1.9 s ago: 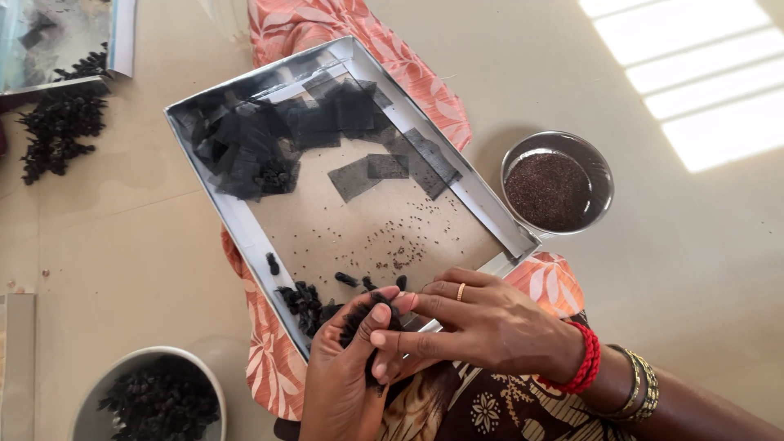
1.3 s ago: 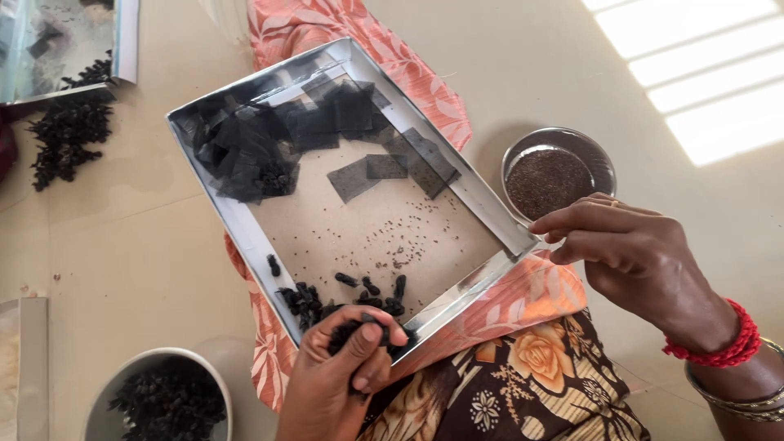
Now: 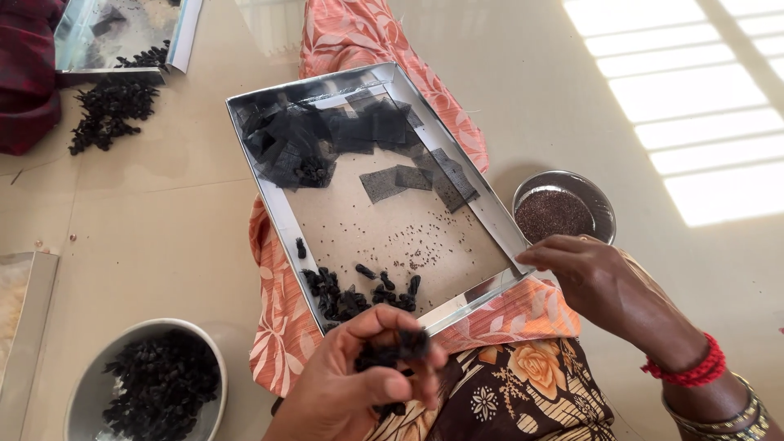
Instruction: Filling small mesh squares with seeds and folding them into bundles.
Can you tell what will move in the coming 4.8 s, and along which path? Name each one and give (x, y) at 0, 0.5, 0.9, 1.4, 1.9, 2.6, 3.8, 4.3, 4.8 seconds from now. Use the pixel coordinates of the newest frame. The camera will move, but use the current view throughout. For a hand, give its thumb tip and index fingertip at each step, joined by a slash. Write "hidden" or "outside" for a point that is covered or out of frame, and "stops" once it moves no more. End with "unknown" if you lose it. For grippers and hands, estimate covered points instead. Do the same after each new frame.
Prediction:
bunch of black mesh bundles: (390, 355) (364, 371) (368, 362) (393, 348) (373, 362) (385, 309) (387, 301) (385, 300) (370, 300)
left hand: (387, 371)/(416, 332) (398, 369)/(402, 365) (390, 347)/(392, 343) (404, 339)/(403, 335) (380, 365)/(375, 354) (416, 291)/(420, 282) (416, 292)/(414, 289) (408, 293)/(404, 291) (389, 291)/(385, 286)
right hand: (562, 271)/(526, 255) (623, 291)/(573, 285) (570, 301)/(538, 291) (443, 291)/(408, 277) (430, 295)/(418, 285) (440, 281)/(431, 276) (442, 294)/(425, 272) (442, 286)/(434, 297) (456, 281)/(440, 281)

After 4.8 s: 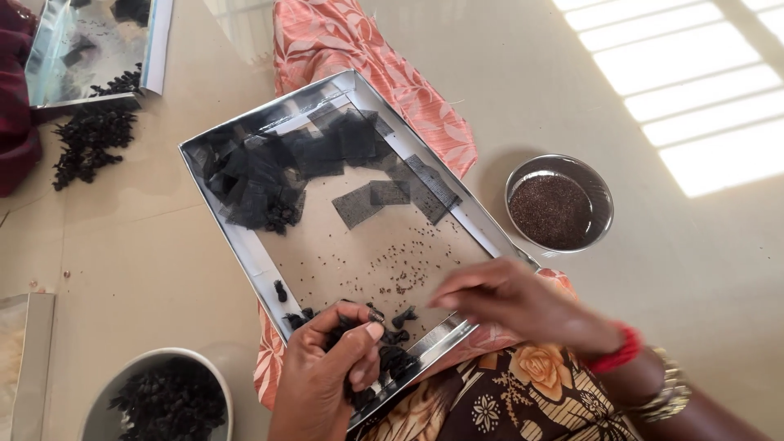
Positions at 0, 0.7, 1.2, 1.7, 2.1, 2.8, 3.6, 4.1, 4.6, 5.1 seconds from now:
bunch of black mesh bundles: (355, 339) (371, 340) (374, 337) (362, 340) (380, 344) (385, 349) (352, 337) (376, 337) (371, 346) (378, 343)
left hand: (374, 327)/(370, 321) (391, 331)/(390, 324) (393, 328)/(397, 319) (385, 323)/(384, 321) (399, 337)/(401, 330) (406, 333)/(408, 330) (356, 316)/(365, 313) (392, 321)/(403, 321) (394, 330)/(395, 327) (376, 318)/(384, 313)
right hand: (445, 307)/(429, 308) (414, 336)/(406, 332) (429, 358)/(416, 357) (452, 294)/(442, 310) (432, 323)/(413, 321) (442, 297)/(426, 291) (553, 264)/(529, 278) (526, 277)/(493, 236) (452, 297)/(427, 258) (422, 381)/(375, 338)

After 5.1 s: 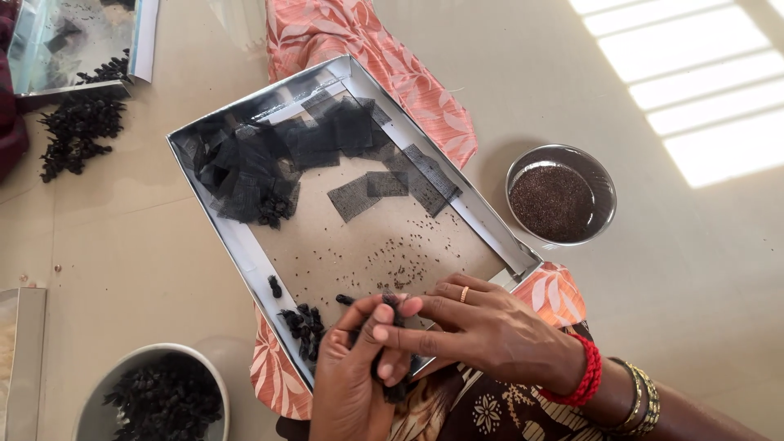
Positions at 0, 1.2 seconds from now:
left hand: (379, 308)/(387, 302) (400, 309)/(410, 307)
right hand: (427, 371)/(379, 328) (439, 336)/(414, 319)

